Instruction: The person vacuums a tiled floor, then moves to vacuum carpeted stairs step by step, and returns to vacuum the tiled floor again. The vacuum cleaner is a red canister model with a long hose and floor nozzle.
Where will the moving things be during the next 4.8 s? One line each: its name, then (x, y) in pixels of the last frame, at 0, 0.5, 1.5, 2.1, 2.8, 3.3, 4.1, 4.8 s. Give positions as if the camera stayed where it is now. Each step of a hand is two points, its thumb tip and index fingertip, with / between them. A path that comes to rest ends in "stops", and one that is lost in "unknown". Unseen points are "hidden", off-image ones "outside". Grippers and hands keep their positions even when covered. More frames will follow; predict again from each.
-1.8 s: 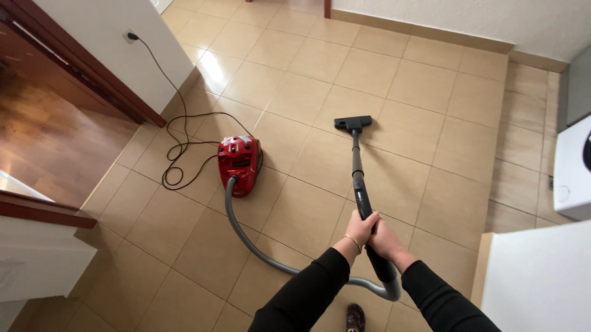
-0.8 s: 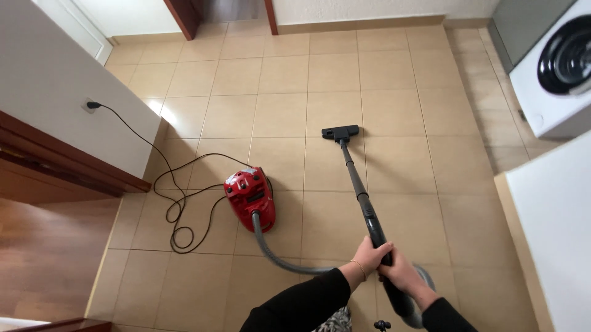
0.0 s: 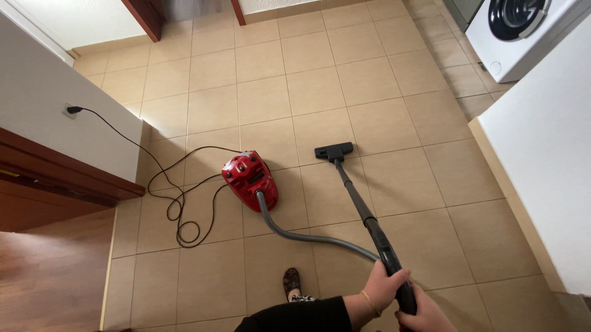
black vacuum wand with floor nozzle and hose: (367, 215) (317, 160) (298, 78) (295, 73) (263, 52) (239, 65) (195, 120) (193, 114)
red canister vacuum cleaner: (250, 180) (250, 180) (250, 180) (212, 105) (211, 124) stops
left hand: (407, 272)/(397, 270) (339, 198)/(333, 201) (313, 104)/(310, 112) (309, 98)/(306, 106) (269, 79)/(266, 85) (235, 93)/(234, 98) (183, 154)/(182, 154) (184, 144)/(188, 148)
right hand: (398, 314)/(397, 293) (329, 229)/(330, 214) (302, 122)/(304, 116) (299, 118)/(303, 114) (251, 93)/(258, 89) (215, 104)/(223, 104) (159, 165)/(167, 165) (158, 156)/(170, 158)

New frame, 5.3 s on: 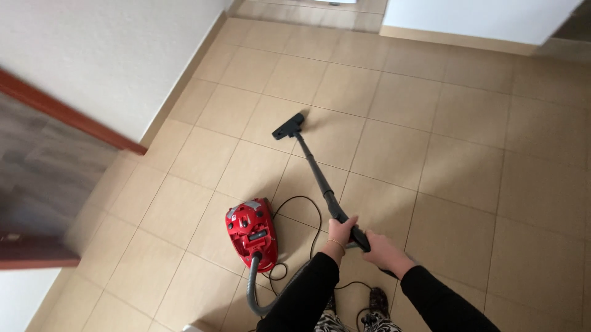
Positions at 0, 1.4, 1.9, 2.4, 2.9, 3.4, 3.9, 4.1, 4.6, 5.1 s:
black vacuum wand with floor nozzle and hose: (327, 191) outside (421, 264) (430, 250) outside outside outside outside (483, 326) (475, 266)
left hand: (360, 215)/(346, 222) outside (441, 292)/(424, 293) (450, 301)/(432, 285) outside outside outside outside outside outside
right hand: (363, 256)/(367, 245) outside outside (425, 330)/(436, 329) outside outside outside outside outside (441, 312)/(452, 311)

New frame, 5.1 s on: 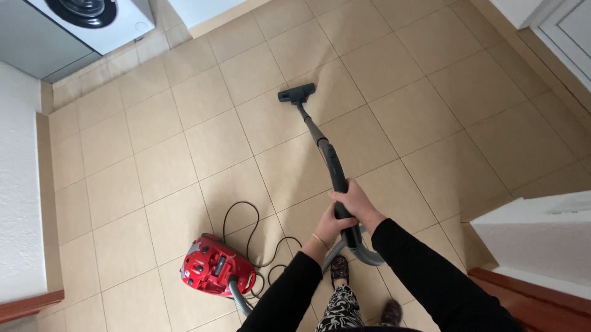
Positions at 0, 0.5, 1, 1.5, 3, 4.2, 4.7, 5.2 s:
black vacuum wand with floor nozzle and hose: (324, 147) (332, 210) (342, 272) (331, 231) (391, 132) (256, 170) (312, 161) (363, 159)
left hand: (366, 222)/(353, 205) (353, 315)/(342, 288) outside outside/(264, 318) (375, 162)/(366, 170) (162, 182)/(162, 176) (237, 168)/(236, 163) (297, 170)/(294, 167)
right hand: (327, 194)/(339, 187) (333, 210)/(329, 213) (326, 269)/(327, 270) (318, 231)/(320, 234) (379, 146)/(377, 151) (245, 172)/(248, 175) (305, 163)/(305, 166) (344, 157)/(352, 170)

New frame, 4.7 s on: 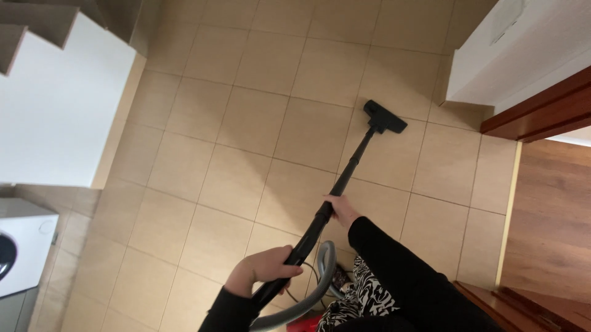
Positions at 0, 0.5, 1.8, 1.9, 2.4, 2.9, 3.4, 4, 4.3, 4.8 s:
black vacuum wand with floor nozzle and hose: (337, 191) (369, 148) (357, 179) (368, 171) (419, 150) (476, 144) (512, 127) outside outside outside
left hand: (301, 270)/(293, 265) (346, 215)/(335, 213) (274, 221)/(282, 208) (283, 211)/(285, 197) (314, 172)/(316, 155) (401, 163)/(399, 152) (406, 130)/(411, 117) (545, 186)/(536, 171) outside/(583, 175) outside
right hand: (323, 196)/(326, 197) (347, 160)/(360, 162) (335, 179)/(338, 182) (343, 173)/(344, 176) (379, 150)/(383, 155) (445, 142)/(440, 146) (469, 118)/(470, 123) (572, 165)/(570, 176) outside outside

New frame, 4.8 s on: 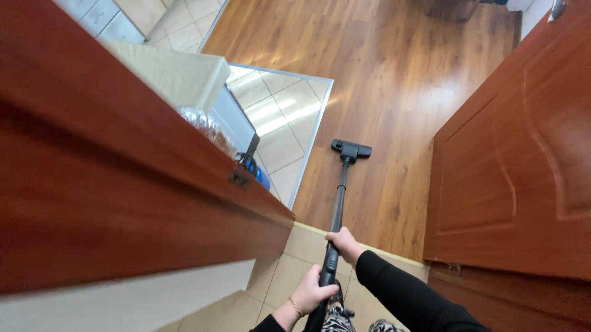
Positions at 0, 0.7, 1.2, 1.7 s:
black vacuum wand with floor nozzle and hose: (337, 218) (382, 106) (399, 33) outside
left hand: (337, 289)/(325, 279) (391, 149)/(380, 149) (409, 63)/(399, 66) (393, 3)/(385, 8)
right hand: (326, 237)/(331, 238) (374, 126)/(378, 126) (392, 52)/(398, 50) (380, 6)/(387, 0)

